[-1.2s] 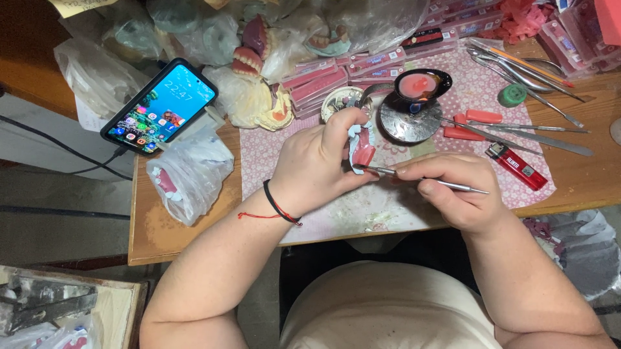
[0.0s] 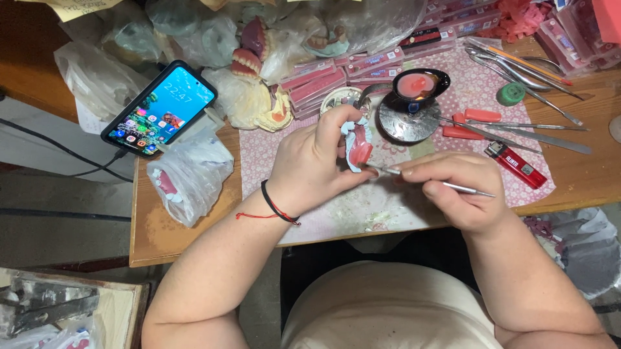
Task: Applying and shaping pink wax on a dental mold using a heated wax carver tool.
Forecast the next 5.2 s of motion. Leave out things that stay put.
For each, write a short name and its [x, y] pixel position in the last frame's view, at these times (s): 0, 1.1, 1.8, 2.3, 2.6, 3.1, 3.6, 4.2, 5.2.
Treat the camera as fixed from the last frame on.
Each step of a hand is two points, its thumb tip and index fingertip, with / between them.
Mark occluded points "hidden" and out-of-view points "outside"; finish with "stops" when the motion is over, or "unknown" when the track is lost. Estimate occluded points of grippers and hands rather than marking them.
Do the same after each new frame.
metal wax carver: [431, 181] [431, 178] [426, 172] [497, 109] [495, 110] [435, 152] [429, 158] [431, 166] [439, 157]
right hand: [428, 185]/[408, 176] [425, 181]/[407, 172] [420, 177]/[405, 164] [501, 98]/[487, 96] [500, 100]/[482, 100] [438, 157]/[424, 147] [429, 163]/[415, 154] [433, 169]/[416, 162] [441, 161]/[428, 154]

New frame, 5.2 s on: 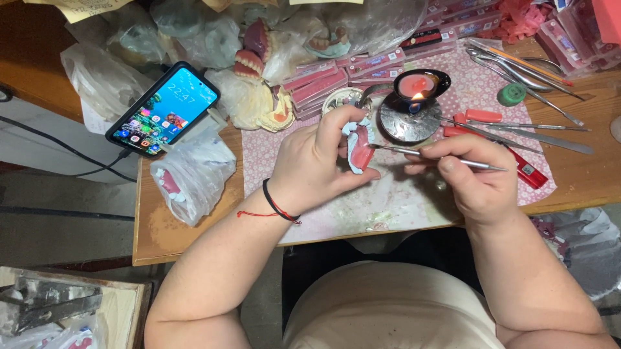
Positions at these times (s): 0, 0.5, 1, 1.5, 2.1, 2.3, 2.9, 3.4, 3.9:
light blue dental mold with pink wax: [359, 146] [360, 147] [359, 144] [359, 146] [382, 179] [385, 186] [402, 183] [399, 175] [388, 170]
metal wax carver: [439, 157] [481, 133] [498, 121] [502, 140] [441, 158] [440, 162] [454, 158] [455, 154] [442, 168]
left hand: [377, 179]/[355, 117] [375, 179]/[356, 118] [374, 177]/[356, 114] [366, 174]/[359, 113] [374, 212]/[404, 149] [385, 209]/[405, 144] [377, 192]/[383, 112] [388, 202]/[397, 136] [383, 195]/[385, 135]
right hand: [441, 161]/[428, 154] [479, 133]/[468, 121] [492, 121]/[487, 115] [499, 140]/[495, 133] [418, 194]/[437, 166] [413, 199]/[437, 172] [416, 213]/[454, 174] [403, 209]/[455, 176] [404, 190]/[435, 181]

